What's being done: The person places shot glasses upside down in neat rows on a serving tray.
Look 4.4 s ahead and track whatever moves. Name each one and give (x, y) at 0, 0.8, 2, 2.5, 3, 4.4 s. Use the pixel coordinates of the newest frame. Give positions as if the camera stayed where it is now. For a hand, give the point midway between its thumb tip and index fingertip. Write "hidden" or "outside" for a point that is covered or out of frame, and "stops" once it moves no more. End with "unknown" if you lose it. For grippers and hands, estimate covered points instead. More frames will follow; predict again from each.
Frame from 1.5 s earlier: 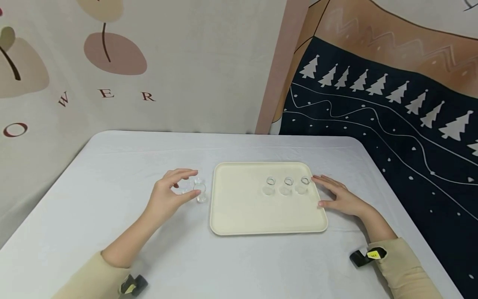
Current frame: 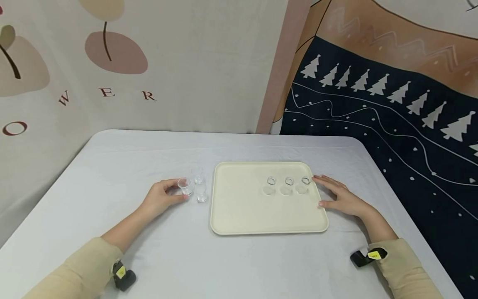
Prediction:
clear shot glass: (186, 188) (184, 188) (178, 178) (195, 171) (214, 173) (252, 184)
left hand: (179, 190) (180, 192) (175, 185) (186, 178) (203, 173) (249, 178)

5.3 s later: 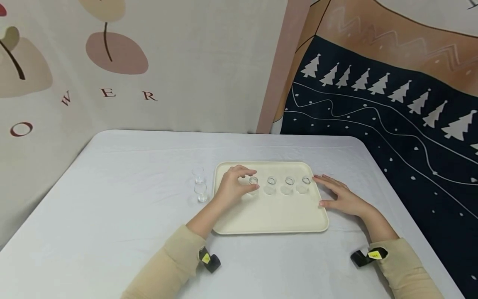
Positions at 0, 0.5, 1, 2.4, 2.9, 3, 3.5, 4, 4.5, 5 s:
clear shot glass: (201, 194) (201, 194) (201, 194) (201, 194) (200, 193) (200, 193) (199, 192) (199, 186) (206, 183) (213, 180)
left hand: (251, 179) (243, 176) (221, 179) (196, 192) (196, 195) (196, 196) (195, 197) (193, 193) (199, 185) (206, 181)

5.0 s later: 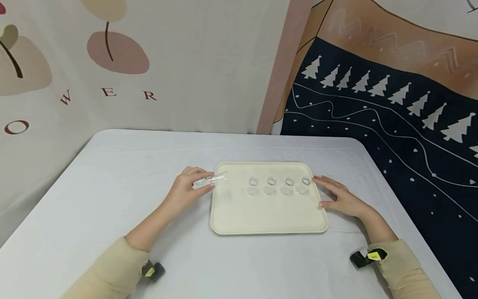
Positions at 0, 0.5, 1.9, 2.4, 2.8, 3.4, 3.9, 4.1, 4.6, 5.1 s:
clear shot glass: (214, 180) (227, 179) (237, 185) stops
left hand: (207, 181) (217, 177) (233, 182) (231, 179) (216, 167) (194, 161) (190, 167) (190, 170) (191, 178) (193, 179)

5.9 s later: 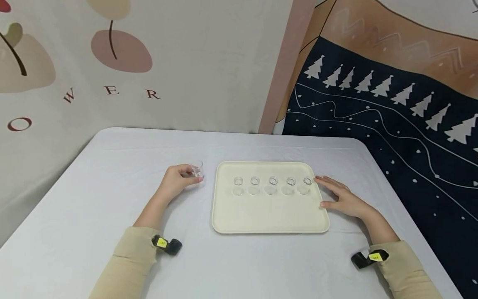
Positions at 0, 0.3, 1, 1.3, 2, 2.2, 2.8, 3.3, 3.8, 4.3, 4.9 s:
clear shot glass: (198, 170) (199, 168) (199, 165) (203, 164) (210, 167) (213, 169) (220, 178) (223, 183) (223, 185) stops
left hand: (193, 177) (195, 174) (197, 168) (197, 166) (199, 164) (201, 165) (212, 172) (217, 178) stops

